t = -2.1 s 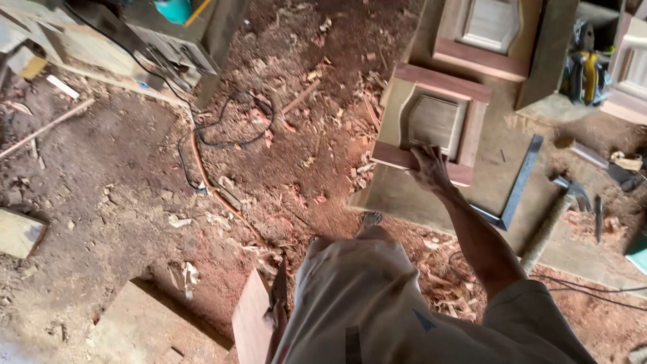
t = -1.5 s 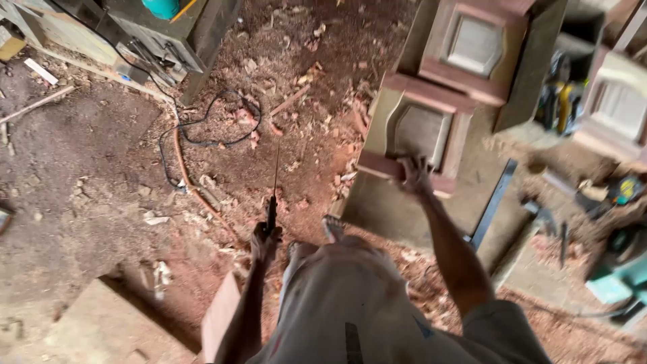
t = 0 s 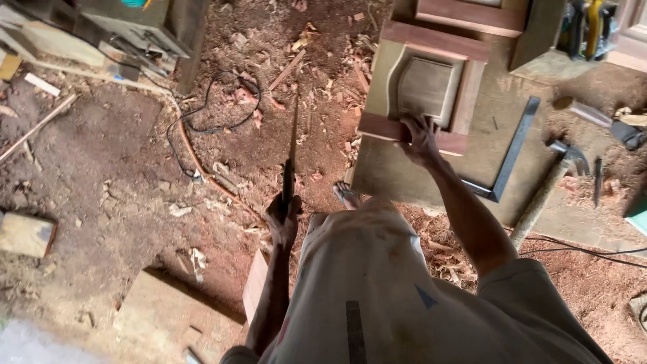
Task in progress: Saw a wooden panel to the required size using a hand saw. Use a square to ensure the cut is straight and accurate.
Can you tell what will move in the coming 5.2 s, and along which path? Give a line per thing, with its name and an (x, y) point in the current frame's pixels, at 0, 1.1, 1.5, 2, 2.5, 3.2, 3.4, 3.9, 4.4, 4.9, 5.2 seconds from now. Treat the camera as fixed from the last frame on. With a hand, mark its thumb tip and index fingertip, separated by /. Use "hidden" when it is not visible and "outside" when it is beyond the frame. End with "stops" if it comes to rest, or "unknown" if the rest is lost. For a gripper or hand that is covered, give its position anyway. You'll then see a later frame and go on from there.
hand saw with dark handle: (291, 157) (346, 97) (360, 72) (362, 59) (366, 64) (374, 61) (375, 60) (378, 57) (375, 91) (377, 79) (379, 81)
left hand: (297, 199)/(299, 205) (343, 143)/(341, 138) (365, 112)/(359, 107) (367, 133)/(350, 122) (366, 106)/(353, 85) (371, 99)/(369, 89) (372, 101)/(370, 91) (379, 105)/(373, 92) (374, 148)/(364, 136) (379, 131)/(372, 119) (376, 135)/(371, 118)
right hand: (397, 145)/(399, 122) (411, 53)/(402, 37) (393, 45)/(391, 30) (391, 35)/(385, 26) (390, 35)/(386, 26) (392, 34)/(388, 17) (392, 35)/(385, 23) (393, 35)/(385, 22) (394, 36)/(388, 29) (392, 35)/(385, 19) (392, 37)/(388, 27)

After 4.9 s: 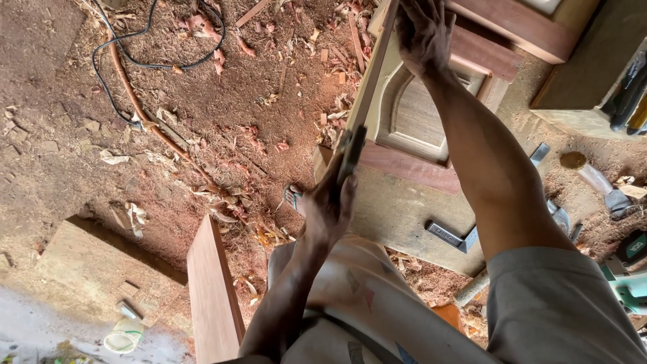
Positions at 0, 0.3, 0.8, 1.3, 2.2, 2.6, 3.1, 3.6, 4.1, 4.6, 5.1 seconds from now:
hand saw with dark handle: (364, 101) (365, 109) (371, 105) (401, 2) (398, 31) (393, 46) (357, 145) (378, 89) outside (396, 25) (352, 139)
left hand: (350, 181)/(345, 154) (344, 190)/(343, 161) (352, 193)/(357, 158) (384, 77)/(384, 61) (382, 106)/(386, 67) (373, 121)/(380, 87) (341, 224)/(333, 193) (359, 161)/(367, 124) (390, 67)/(397, 32) (372, 105)/(379, 71) (337, 224)/(336, 192)
right hand: (402, 14)/outside (401, 16)/outside (399, 17)/(398, 1) (396, 19)/outside (397, 17)/outside (396, 19)/outside (396, 14)/outside (397, 17)/outside (398, 19)/outside stops

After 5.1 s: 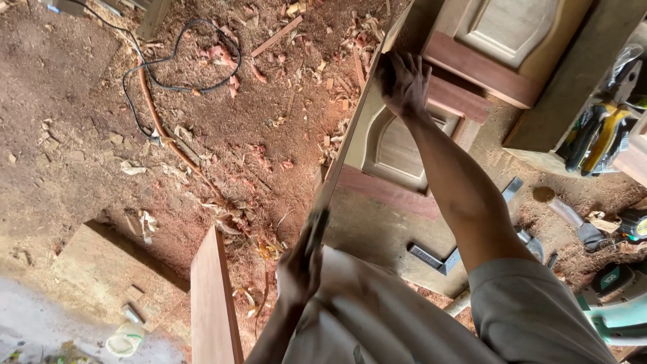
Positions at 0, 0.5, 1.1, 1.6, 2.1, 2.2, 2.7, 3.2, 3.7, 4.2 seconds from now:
hand saw with dark handle: (335, 172) (364, 98) (381, 54) (375, 72) (337, 173) (362, 106) (332, 189) (349, 141) (377, 63) (373, 73)
left hand: (318, 242)/(320, 215) (350, 155)/(354, 126) (365, 120)/(366, 97) (349, 171)/(351, 138) (331, 236)/(327, 205) (359, 164)/(349, 140) (314, 257)/(317, 229) (335, 210)/(338, 181) (359, 130)/(363, 108) (371, 143)/(364, 123)

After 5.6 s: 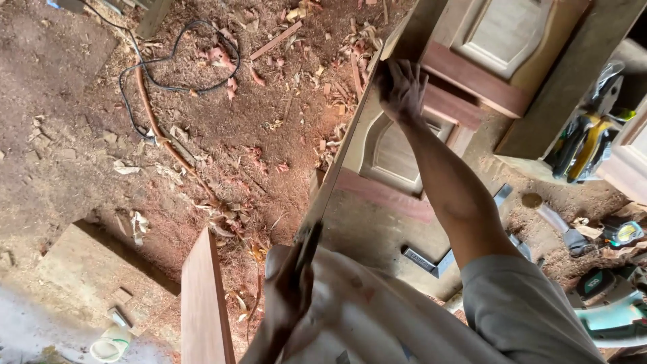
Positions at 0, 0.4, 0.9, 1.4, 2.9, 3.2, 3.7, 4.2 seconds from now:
hand saw with dark handle: (332, 182) (365, 101) (382, 56) (345, 140) (380, 58) (326, 197) (348, 125) (372, 66)
left hand: (311, 252)/(315, 225) (351, 150)/(357, 124) (363, 116)/(369, 94) (322, 207)/(320, 184) (369, 106)/(374, 78) (304, 280)/(307, 248) (337, 192)/(340, 162) (366, 115)/(368, 91)

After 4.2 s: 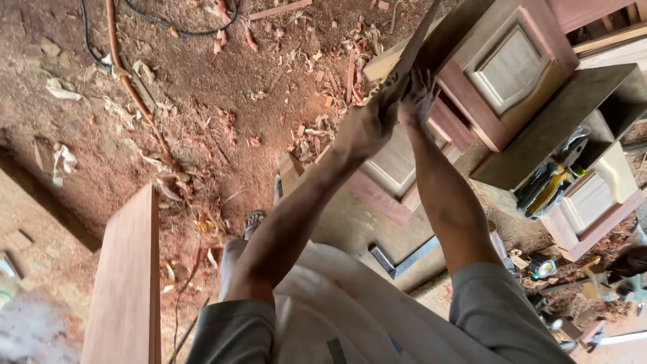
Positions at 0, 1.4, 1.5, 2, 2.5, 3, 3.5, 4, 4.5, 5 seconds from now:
hand saw with dark handle: (411, 56) (388, 90) (354, 141) (420, 75) (405, 54) (353, 132) (336, 169) (385, 92) (421, 45) (359, 109)
left hand: (391, 103)/(397, 80) (370, 155)/(364, 132) (326, 215)/(329, 184) (369, 174)/(367, 143) (374, 119)/(366, 105) (322, 200)/(318, 174) (309, 238)/(307, 206) (349, 159)/(354, 137) (398, 89)/(402, 75) (324, 175)/(340, 141)

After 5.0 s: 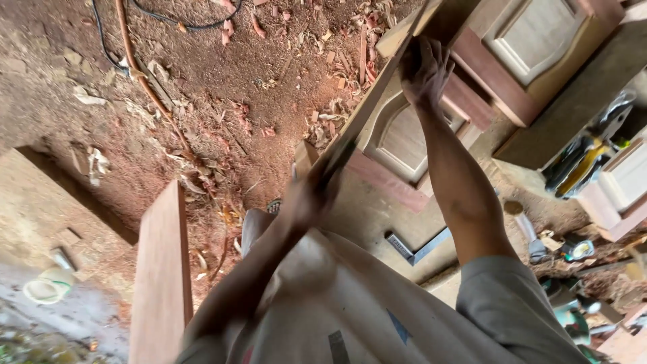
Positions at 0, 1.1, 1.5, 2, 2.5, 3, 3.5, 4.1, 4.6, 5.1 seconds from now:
hand saw with dark handle: (364, 111) (344, 169) (420, 45) (392, 86) (340, 168) (356, 151) (414, 62) (410, 58) (365, 109) (336, 157)
left hand: (333, 180)/(347, 145) (312, 249)/(316, 216) (399, 91)/(409, 63) (358, 152)/(356, 127) (323, 250)/(317, 215) (342, 222)/(335, 184) (381, 154)/(377, 118) (331, 234)/(329, 197) (335, 177)/(347, 144) (304, 240)/(302, 209)

